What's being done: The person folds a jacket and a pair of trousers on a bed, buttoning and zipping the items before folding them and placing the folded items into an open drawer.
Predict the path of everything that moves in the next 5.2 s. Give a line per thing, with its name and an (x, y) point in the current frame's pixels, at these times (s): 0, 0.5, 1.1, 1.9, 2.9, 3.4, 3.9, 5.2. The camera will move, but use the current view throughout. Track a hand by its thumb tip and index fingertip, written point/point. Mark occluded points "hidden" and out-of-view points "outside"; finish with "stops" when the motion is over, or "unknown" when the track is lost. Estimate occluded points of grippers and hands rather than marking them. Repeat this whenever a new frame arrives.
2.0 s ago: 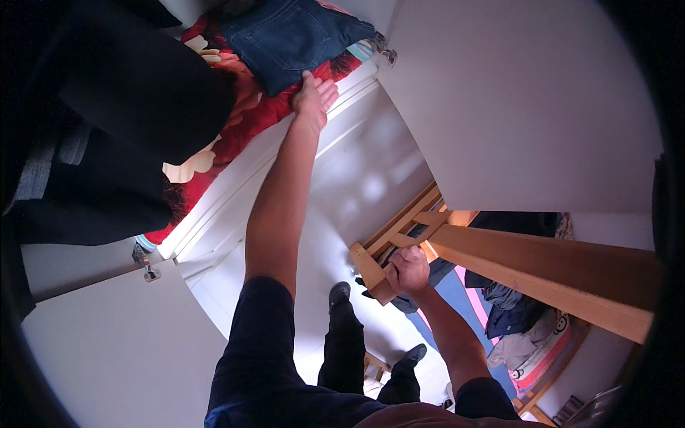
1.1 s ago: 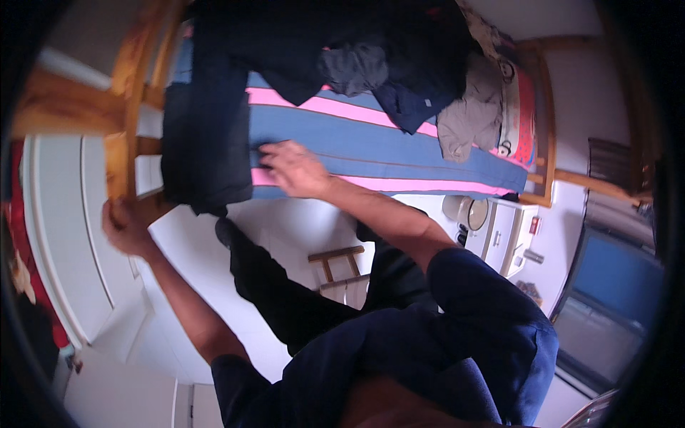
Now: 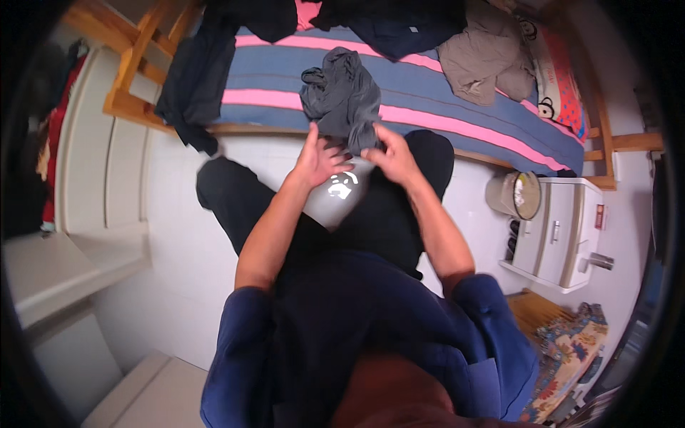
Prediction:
dark gray shorts: (340, 96) (331, 131) (300, 132) (358, 137) (339, 114) (346, 100) (405, 97) (338, 97)
left hand: (309, 123)/(332, 133) (293, 105)/(317, 89) (327, 169)/(334, 144) (292, 139)/(293, 126) (246, 76)/(249, 80) (254, 44)/(257, 42) (376, 94)/(381, 83) (253, 59)/(294, 48)
right hand: (362, 150)/(359, 138) (445, 232)/(446, 222) (358, 146)/(361, 103) (464, 104)/(463, 97) (459, 67)/(448, 65) (443, 41)/(428, 43) outside (446, 9)/outside

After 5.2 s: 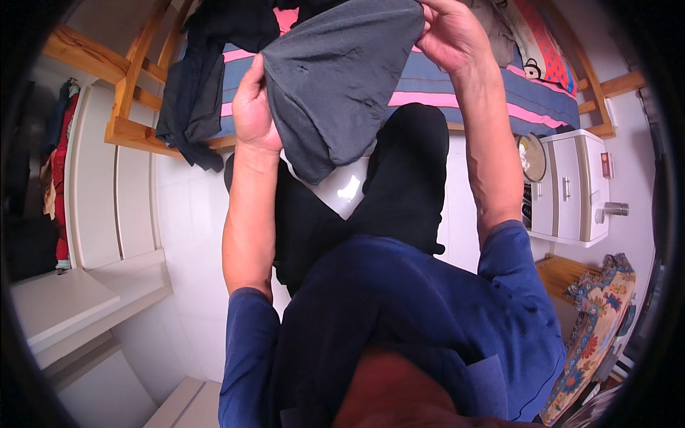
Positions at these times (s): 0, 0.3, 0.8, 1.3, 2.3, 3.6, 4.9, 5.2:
dark gray shorts: (334, 83) (296, 79) (260, 99) (298, 73) (356, 149) (491, 67) stops
taupe padded jacket: (495, 32) (495, 32) (495, 32) (495, 32) (495, 32) (443, 7) (338, 36) (355, 60)
left hand: (250, 59)/(287, 43) (201, 49)/(235, 29) (162, 57)/(184, 40) (192, 53)/(215, 45) (412, 118)/(409, 114) (333, 96)/(335, 90) (305, 64)/(318, 59) unknown
right hand: outside outside (327, 82)/(319, 81) (401, 10)/(378, 37) (360, 125)/(356, 98) (452, 49)/(458, 50) (399, 93)/(418, 62) (420, 85)/(430, 96)

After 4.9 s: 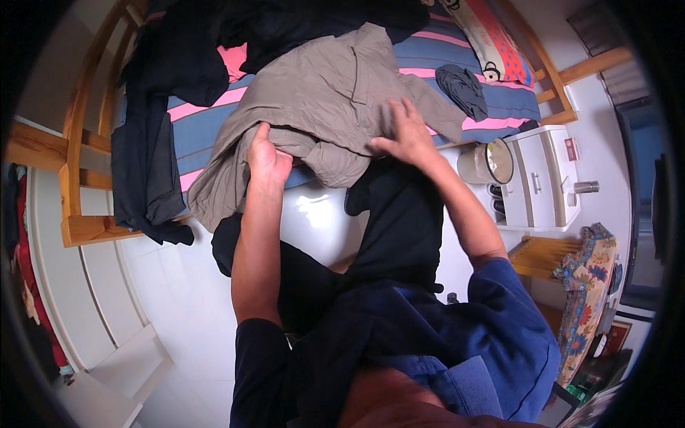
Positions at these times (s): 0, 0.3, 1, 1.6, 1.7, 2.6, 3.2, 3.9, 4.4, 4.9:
taupe padded jacket: (321, 107) (322, 108) (281, 94) (278, 98) (278, 95) (283, 96) (295, 103) (280, 83) (319, 90) (311, 100)
right hand: (373, 138)/(389, 98) (385, 116)/(393, 122) outside (359, 104)/(371, 82) (367, 98)/(380, 75) outside (390, 101)/(403, 94) (373, 106)/(364, 104) (461, 6)/outside (416, 103)/(430, 103)

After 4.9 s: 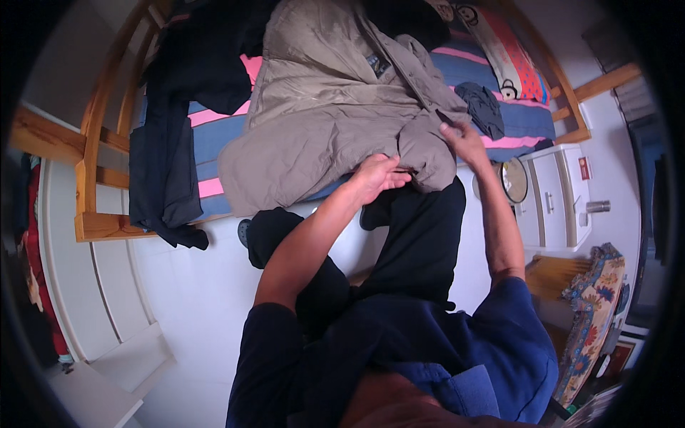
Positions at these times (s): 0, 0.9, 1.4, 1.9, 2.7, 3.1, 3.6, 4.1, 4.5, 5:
taupe padded jacket: (337, 112) (372, 117) (395, 124) (373, 84) (473, 235) (492, 243) (482, 257) (351, 115) (346, 113) (357, 119)
left hand: (391, 152)/(397, 161) (259, 105)/(249, 103) (298, 76)/(286, 82) (184, 120)/(193, 103) (326, 316)/(307, 319) (353, 167)/(356, 130) (265, 166)/(268, 157) (179, 107)/(168, 106) (253, 176)/(232, 176) (269, 197)/(255, 177)
right hand: (439, 122)/(452, 122) (496, 125)/(487, 120) (513, 158)/(503, 154) (524, 32)/(510, 32) unknown

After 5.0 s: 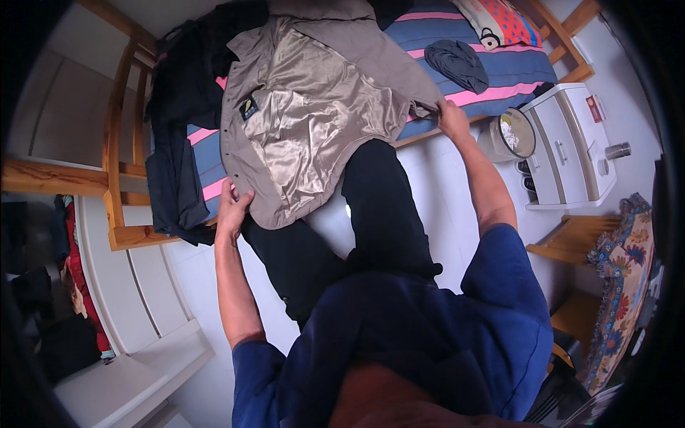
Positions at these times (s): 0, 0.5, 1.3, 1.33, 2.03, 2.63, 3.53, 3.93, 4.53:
taupe padded jacket: (316, 107) (285, 117) (314, 159) (314, 159) (318, 161) (316, 160) (314, 164) (317, 162) (324, 149)
left hand: (252, 193)/(240, 179) (198, 162)/(201, 137) (331, 221)/(330, 200) (331, 221)/(330, 199) (334, 210)/(324, 193) (322, 174)/(321, 171) (314, 178)/(310, 174) (313, 173)/(316, 165) (333, 150)/(336, 151)
right hand: (439, 110)/(436, 102) (378, 86)/(377, 79) (359, 224)/(351, 209) (358, 224)/(351, 209) (333, 166)/(333, 168) (334, 168)/(331, 167) (340, 165)/(332, 159) (347, 157)/(338, 157) (371, 146)/(356, 136)

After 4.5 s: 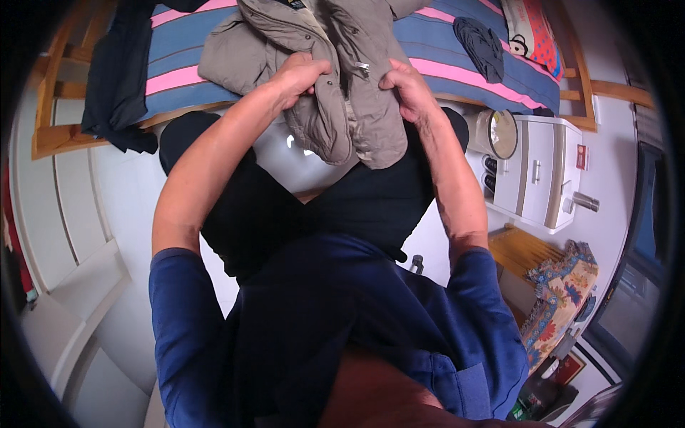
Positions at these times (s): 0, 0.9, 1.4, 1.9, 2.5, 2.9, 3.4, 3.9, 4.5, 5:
left hand: (329, 70)/(332, 72) (325, 60)/(327, 65) (320, 68)/(323, 72) (320, 58)/(330, 65) (324, 67)/(329, 71) (322, 71)/(326, 74) (320, 71)/(324, 75) (318, 69)/(322, 76) (317, 72)/(320, 78) (316, 76)/(315, 77)
right hand: (380, 82)/(366, 65) (357, 66)/(338, 60) (354, 64)/(341, 62) (347, 64)/(336, 57) (351, 63)/(335, 57) (348, 78)/(329, 64) (334, 77)/(327, 70) (331, 81)/(330, 70) (330, 85)/(338, 80) (326, 86)/(338, 82)

